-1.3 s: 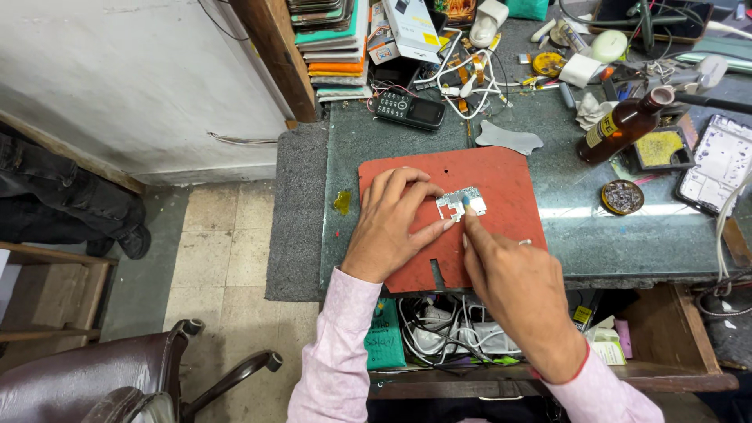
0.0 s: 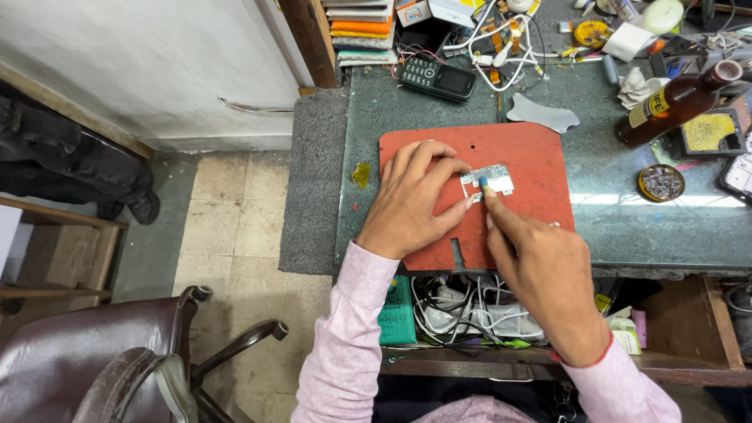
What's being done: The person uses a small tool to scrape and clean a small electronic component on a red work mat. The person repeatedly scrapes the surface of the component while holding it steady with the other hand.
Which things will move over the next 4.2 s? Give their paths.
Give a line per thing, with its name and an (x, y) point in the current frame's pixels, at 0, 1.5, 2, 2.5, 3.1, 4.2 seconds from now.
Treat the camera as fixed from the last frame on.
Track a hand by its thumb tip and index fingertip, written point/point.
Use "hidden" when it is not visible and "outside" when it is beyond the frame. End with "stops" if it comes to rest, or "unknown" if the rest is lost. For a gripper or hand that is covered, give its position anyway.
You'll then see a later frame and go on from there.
small blue-tipped brush tool: (484, 184) (485, 185) (488, 170) (496, 171) (498, 169) (503, 163)
right hand: (492, 228)/(485, 196) (497, 226)/(490, 191) (498, 212)/(491, 182) (496, 213)/(495, 181) (498, 213)/(499, 178) (503, 208)/(504, 173)

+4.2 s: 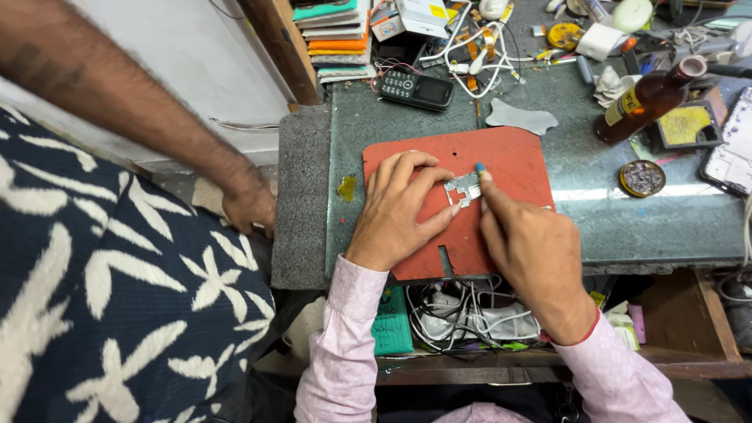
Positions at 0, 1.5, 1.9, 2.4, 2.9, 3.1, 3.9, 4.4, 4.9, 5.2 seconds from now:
small blue-tipped brush tool: (481, 170) (447, 190) (445, 191) (446, 182) (451, 184) (448, 177) (450, 178) (453, 182) (455, 186) (459, 183)
left hand: (454, 213)/(446, 179) (435, 205)/(440, 164) (434, 205)/(439, 165) (437, 206)/(442, 164) (440, 205)/(442, 165) (439, 207)/(442, 166) (438, 207)/(443, 169) (438, 208)/(440, 171) (436, 206)/(439, 169) (445, 203)/(443, 170)
right hand: (483, 215)/(482, 180) (459, 226)/(450, 197) (451, 228)/(447, 198) (451, 224)/(449, 194) (459, 223)/(452, 191) (459, 223)/(450, 191) (462, 220)/(454, 189) (464, 222)/(457, 194) (468, 227)/(460, 200) (468, 220)/(463, 193)

